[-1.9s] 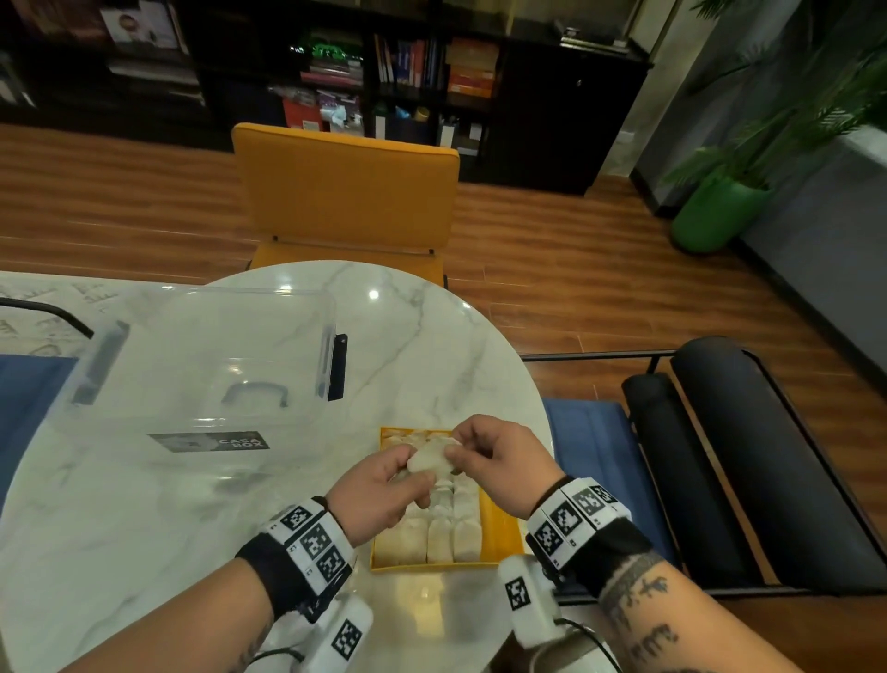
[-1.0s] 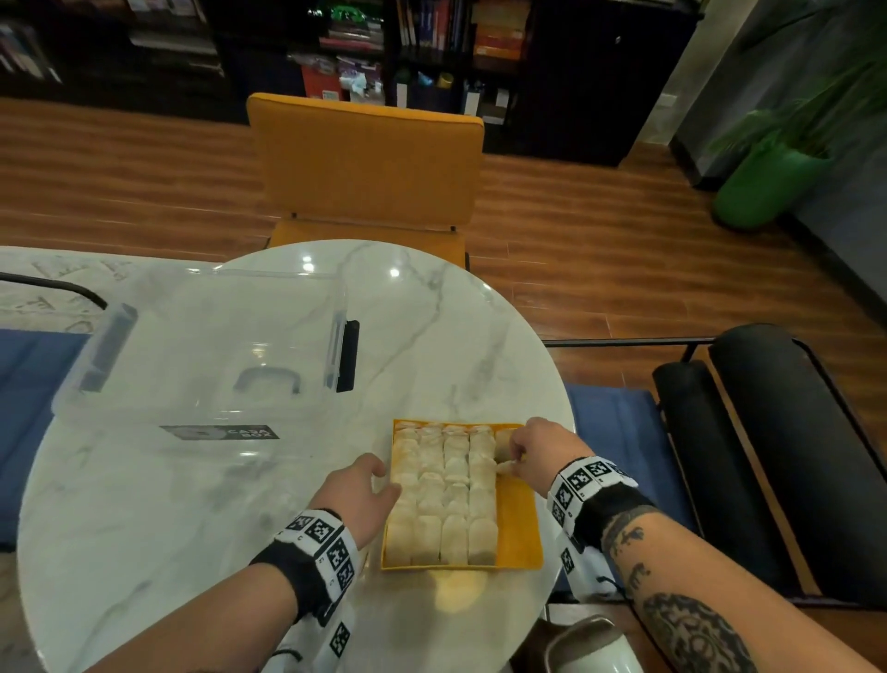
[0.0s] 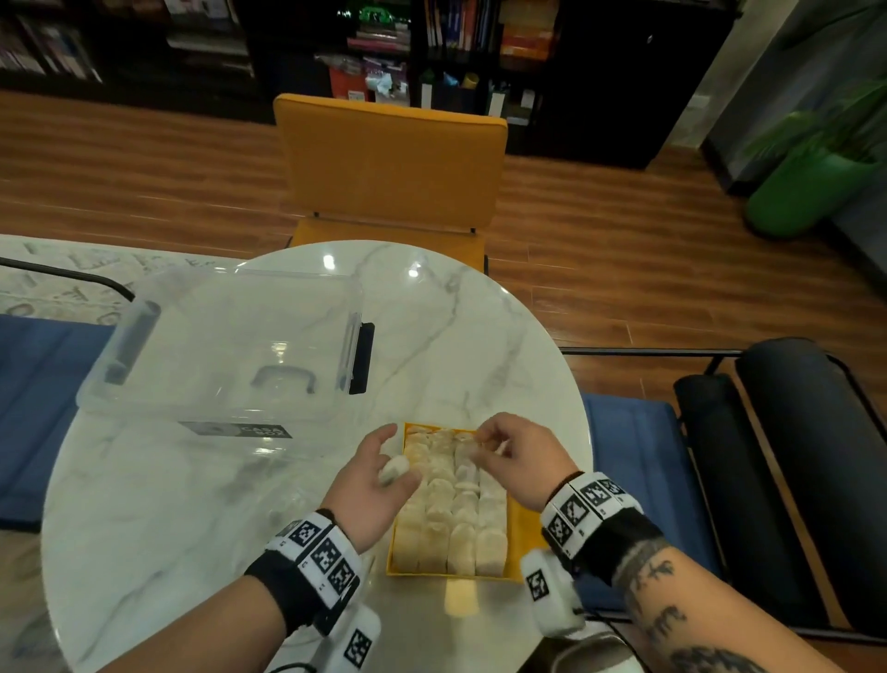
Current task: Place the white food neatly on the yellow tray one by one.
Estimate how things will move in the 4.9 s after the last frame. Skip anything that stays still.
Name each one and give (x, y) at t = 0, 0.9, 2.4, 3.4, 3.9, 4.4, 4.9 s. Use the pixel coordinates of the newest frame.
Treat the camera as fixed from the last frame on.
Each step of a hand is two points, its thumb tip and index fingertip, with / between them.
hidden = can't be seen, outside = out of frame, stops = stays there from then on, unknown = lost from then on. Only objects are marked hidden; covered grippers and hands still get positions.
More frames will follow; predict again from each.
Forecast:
white food piece: (396, 468) (458, 463) (516, 461) stops
white food piece: hidden hidden hidden (433, 468) (470, 476) (476, 501) (516, 491)
left hand: (420, 470)/(396, 422) (457, 476)/(457, 469) (398, 488)/(385, 460) (412, 421)/(434, 419) (472, 499)/(474, 495) (466, 518)/(467, 511) (401, 485)/(397, 449)
right hand: (473, 449)/(478, 443) (467, 452)/(462, 425) (528, 460)/(523, 460) (434, 479)/(443, 486) (476, 479)/(472, 499) (481, 497)/(482, 494) (527, 486)/(523, 486)

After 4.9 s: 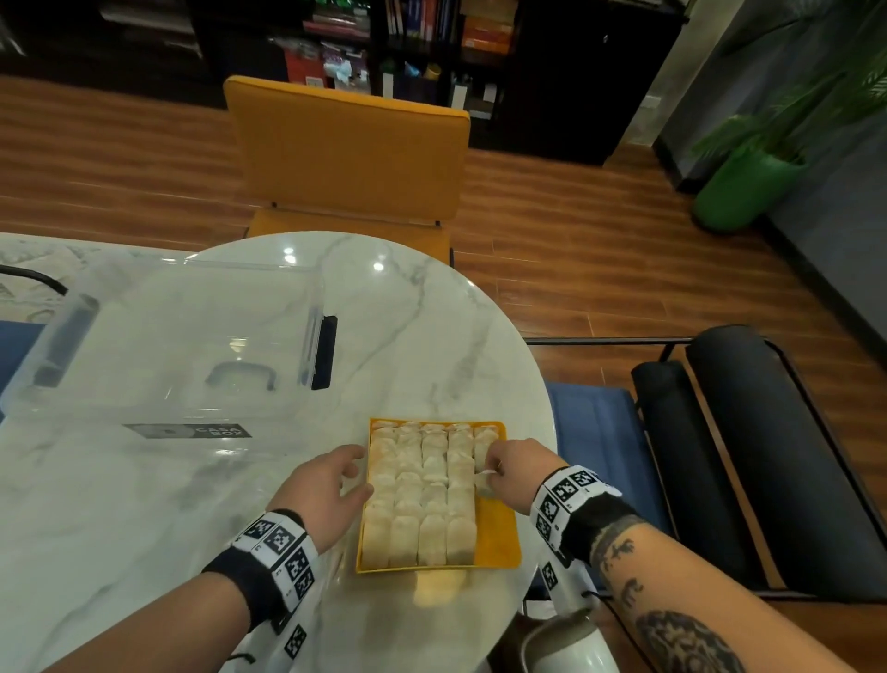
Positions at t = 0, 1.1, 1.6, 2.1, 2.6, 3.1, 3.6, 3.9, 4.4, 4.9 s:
clear plastic bag: (201, 516) (201, 516) (201, 516) (201, 516) (253, 566) (238, 552) (239, 542) (237, 537) (235, 551) (242, 548)
left hand: (369, 480)/(364, 444) (369, 480)/(366, 452) (370, 480)/(366, 454) (231, 514)/(206, 489) (202, 522)/(182, 524) (174, 552)/(143, 531) (272, 528)/(247, 533) (244, 548)/(231, 530) (179, 515)/(196, 501) (237, 551)/(223, 531)
right hand: (495, 474)/(491, 474) (490, 449)/(492, 443) (419, 566)/(422, 560) (424, 557)/(421, 554) (370, 564)/(382, 542) (299, 530)/(317, 480) (267, 563)/(272, 490) (259, 573)/(275, 499) (276, 542)/(288, 494) (277, 541)/(288, 495)

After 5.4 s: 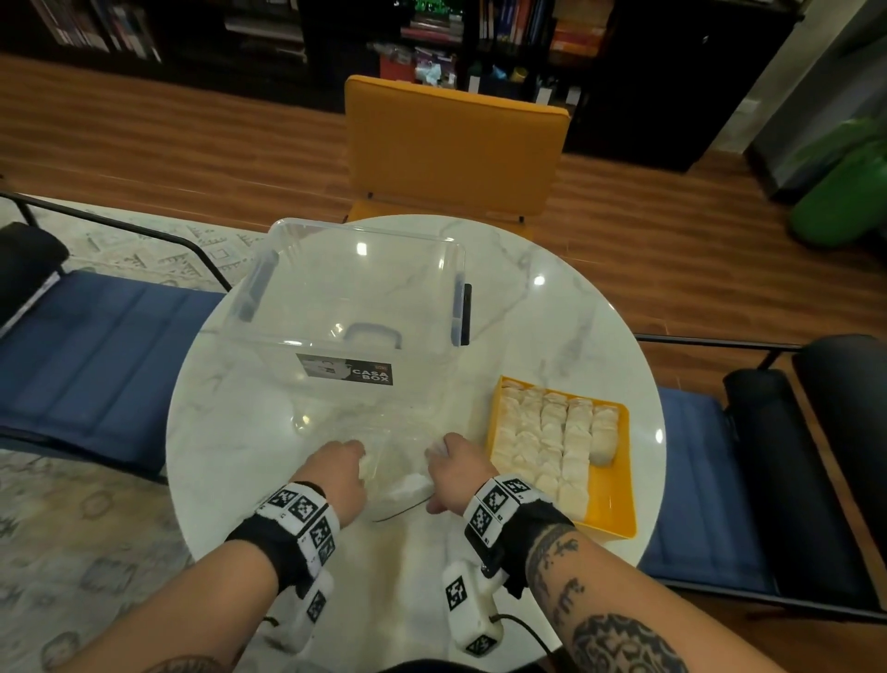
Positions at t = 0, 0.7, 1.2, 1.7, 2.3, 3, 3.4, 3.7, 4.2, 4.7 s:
clear plastic bag: (392, 472) (380, 441) stops
white food piece: hidden (357, 398) (548, 402) (585, 415) (603, 450) (606, 449) (603, 452) (601, 454) hidden hidden
white food piece: hidden hidden (494, 402) (551, 406) (563, 425) (490, 433) (489, 436) (486, 436) (520, 414) (587, 405)
left hand: (351, 474)/(360, 464) (398, 403)/(379, 396) (532, 412)/(524, 402) (577, 408)/(574, 412) (592, 434)/(589, 435) (504, 435)/(491, 439) (503, 437)/(489, 439) (502, 438)/(485, 432) (556, 431)/(528, 411) (617, 428)/(602, 410)
right hand: (434, 459)/(433, 458) (465, 406)/(458, 397) (573, 403)/(564, 408) (585, 430)/(588, 415) (604, 430)/(614, 437) (607, 456)/(606, 454) (614, 447)/(608, 436) (609, 449)/(599, 436) (579, 424)/(575, 414) (601, 399)/(600, 410)

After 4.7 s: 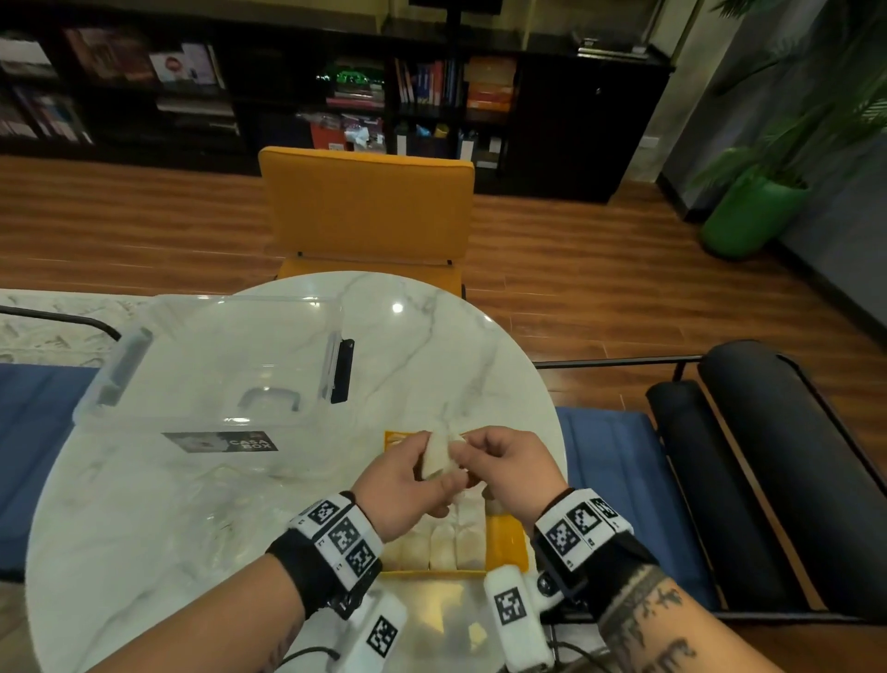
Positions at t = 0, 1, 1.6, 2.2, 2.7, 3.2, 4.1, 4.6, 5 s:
white food piece: (439, 452) (502, 493) (497, 507) (498, 506) (496, 497) (493, 487) stops
white food piece: hidden (375, 481) (374, 493) (373, 492) (453, 477) (504, 469) (500, 543) (499, 527) (498, 524)
left hand: (469, 472)/(460, 454) (391, 470)/(393, 482) (387, 495)/(379, 481) (390, 494)/(373, 478) (490, 501)/(464, 446) (498, 482)/(487, 460) (391, 489)/(372, 473) (390, 496)/(372, 476) (375, 464)/(380, 458)
right hand: (453, 444)/(453, 455) (515, 477)/(506, 474) (500, 490)/(497, 488) (505, 491)/(497, 475) (454, 475)/(459, 472) (505, 463)/(489, 451) (508, 530)/(496, 530) (508, 503)/(500, 503) (494, 495)/(486, 480)

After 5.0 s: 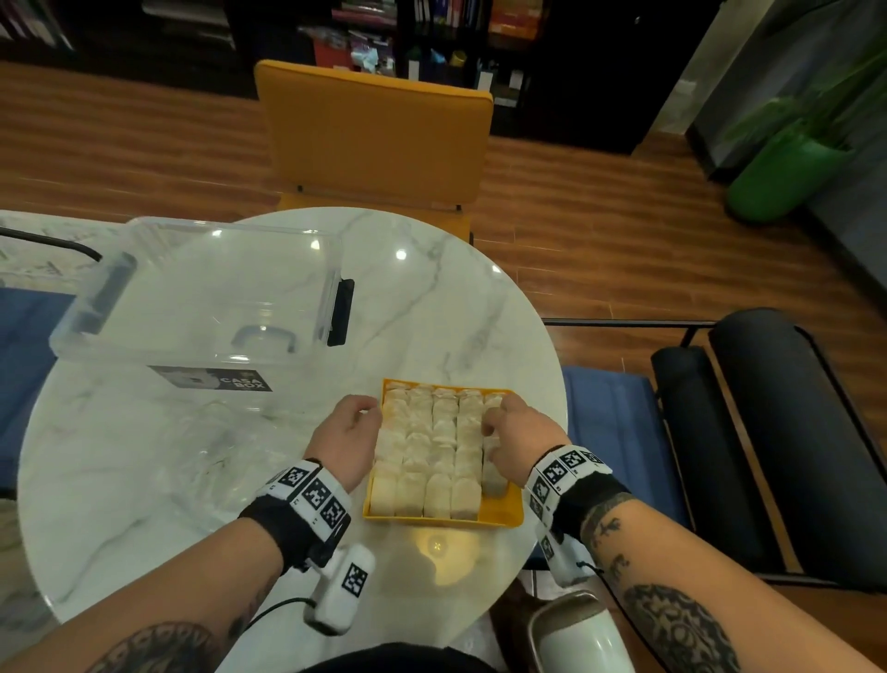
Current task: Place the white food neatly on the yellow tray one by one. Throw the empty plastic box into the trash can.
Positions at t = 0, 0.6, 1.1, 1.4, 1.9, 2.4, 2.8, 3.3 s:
yellow tray: (445, 451) (445, 451) (445, 451) (445, 451) (445, 451) (445, 451) (447, 434) (449, 413)
white food piece: (493, 476) (490, 454) stops
white food piece: hidden (463, 436) (493, 489) (492, 498) (493, 496) (489, 463) stops
left hand: (372, 410)/(377, 404) (451, 441)/(451, 425) (385, 447)/(377, 413) (381, 449)/(373, 412) (380, 449)/(374, 413) (380, 449)/(375, 415) (302, 442)/(308, 430) (152, 455)/(149, 433)
right hand: (492, 447)/(485, 433) (466, 414)/(464, 412) (501, 477)/(495, 476) (502, 481)/(492, 483) (502, 474)/(495, 472) (434, 530)/(434, 505) (452, 502)/(437, 491) (433, 476)/(439, 468)

